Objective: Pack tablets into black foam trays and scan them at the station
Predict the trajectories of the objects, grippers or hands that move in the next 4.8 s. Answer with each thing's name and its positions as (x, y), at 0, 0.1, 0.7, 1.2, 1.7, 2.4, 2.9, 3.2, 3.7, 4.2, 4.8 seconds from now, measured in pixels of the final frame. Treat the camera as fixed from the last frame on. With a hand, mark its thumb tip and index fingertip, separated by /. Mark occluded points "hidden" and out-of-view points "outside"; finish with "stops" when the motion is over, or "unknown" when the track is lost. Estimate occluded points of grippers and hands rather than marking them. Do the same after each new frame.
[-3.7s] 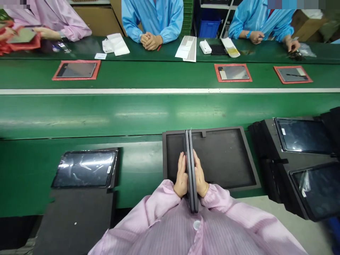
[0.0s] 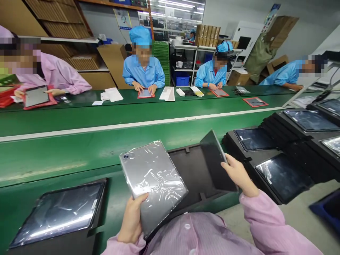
gray tablet: (218, 161) (214, 150) (216, 168) (216, 168) (216, 168) (210, 168) (240, 168) (297, 175) (290, 177) (285, 177) (285, 177)
gray tablet: (153, 186) (153, 184) (174, 181) (188, 172) (190, 167) (174, 180) (192, 150) (256, 131) (257, 139) stops
black foam tray: (195, 176) (195, 176) (195, 176) (195, 176) (195, 176) (192, 175) (212, 162) (274, 153) (272, 157) (269, 158) (269, 158)
left hand: (151, 194)/(147, 190) (149, 195)/(146, 192) (161, 203)/(162, 191) (175, 200)/(175, 193) (203, 208)/(199, 174) (167, 201)/(160, 199) unknown
right hand: (219, 163)/(216, 156) (218, 164)/(216, 156) (197, 165)/(208, 172) outside/(180, 250) (190, 166)/(189, 160) (225, 167)/(226, 167) (271, 184)/(265, 176) (306, 204)/(307, 204) (296, 199)/(302, 203) (256, 187)/(250, 184) (188, 159)/(184, 156)

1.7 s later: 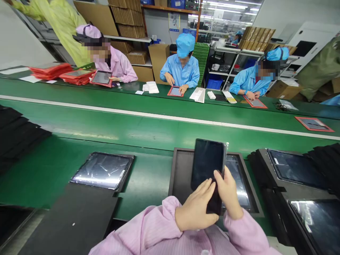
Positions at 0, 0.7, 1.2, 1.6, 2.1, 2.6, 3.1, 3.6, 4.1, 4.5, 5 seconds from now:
gray tablet: (239, 183) (228, 180) (266, 195) outside outside (337, 232) stops
gray tablet: (208, 172) (188, 179) (213, 155) (299, 159) (298, 168) stops
black foam tray: (212, 183) (206, 180) (233, 175) (324, 194) (317, 198) (313, 197) stops
clear protective film with label: hidden hidden hidden hidden hidden (191, 178) (191, 178) (191, 178) (190, 170) (180, 161) (191, 172)
left hand: (215, 218)/(217, 182) (178, 196)/(172, 191) unknown
right hand: (210, 171)/(209, 165) (246, 186)/(246, 187) (310, 231)/(300, 217) outside outside (287, 225)/(278, 218) (205, 163)/(201, 159) (200, 165)/(202, 160) (215, 174)/(212, 168) (210, 176)/(208, 177) (193, 174)/(191, 173)

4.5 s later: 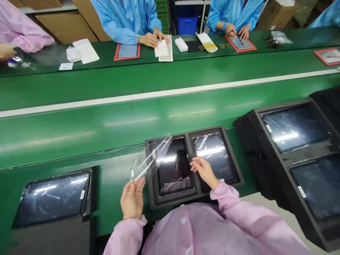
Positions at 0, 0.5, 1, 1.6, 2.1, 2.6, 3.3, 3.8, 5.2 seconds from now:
gray tablet: (215, 158) (215, 158) (215, 158) (215, 158) (215, 158) (215, 158) (215, 158) (215, 158) (175, 153)
clear protective film with label: (151, 159) (169, 165) (171, 187) (176, 163) (186, 162) (186, 162) (186, 162) (186, 162) hidden
clear protective film with label: (215, 158) (215, 158) (215, 158) (215, 158) (215, 158) (215, 158) (211, 158) (214, 150) hidden
left hand: (134, 183)/(132, 183) (168, 200)/(174, 190) (170, 199)/(173, 191) (176, 152)/(171, 144) (200, 188)/(203, 177) (198, 187)/(202, 176) (191, 164)/(191, 152) (188, 166)/(197, 163) unknown
right hand: (193, 161)/(192, 161) (174, 164)/(172, 162) (185, 213)/(184, 223) (226, 168)/(225, 159) (231, 168)/(229, 166) (213, 136)/(211, 137) (222, 167)/(217, 156) (229, 145)/(228, 145) (178, 152)/(181, 155)

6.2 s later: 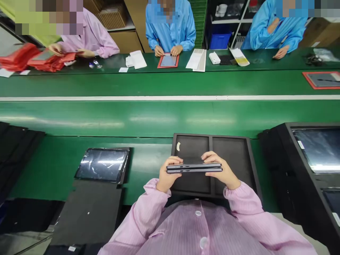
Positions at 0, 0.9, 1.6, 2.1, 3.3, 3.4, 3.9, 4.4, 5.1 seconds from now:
gray tablet: (194, 166) (210, 167) (209, 173) (200, 176) stops
gray tablet: (194, 171) (209, 172) (204, 174) (197, 176) stops
left hand: (182, 173)/(179, 164) (187, 166)/(185, 165) (197, 145)/(196, 143) (196, 146)/(197, 138) (198, 150)/(197, 139) stops
right hand: (204, 174)/(204, 165) (210, 171)/(206, 166) (202, 171)/(204, 159) (199, 145)/(198, 136) (199, 149)/(196, 138) (199, 150)/(196, 138) (199, 153)/(195, 137) (199, 153)/(196, 137) (199, 150)/(198, 140)

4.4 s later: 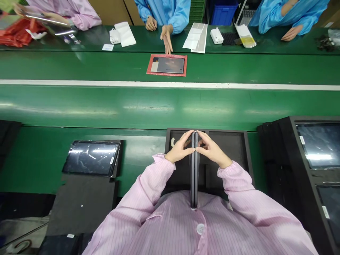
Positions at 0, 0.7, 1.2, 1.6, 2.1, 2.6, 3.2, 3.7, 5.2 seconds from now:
gray tablet: (196, 169) (196, 169) (195, 170) (202, 172) (197, 170) (219, 176) (223, 204) (215, 200) (211, 168)
gray tablet: (193, 169) (193, 169) (192, 170) (198, 172) (193, 170) (211, 175) (215, 203) (209, 199) hidden
left hand: (196, 148)/(196, 130) (195, 145)/(194, 133) (190, 153)/(191, 143) (191, 147)/(194, 134) unknown
right hand: (195, 148)/(192, 130) (195, 145)/(194, 133) (197, 152)/(198, 140) (205, 147)/(198, 131) (201, 140)/(196, 128) (217, 151)/(212, 120) (232, 138)/(221, 117) (222, 165)/(205, 155) (258, 241)/(254, 233)

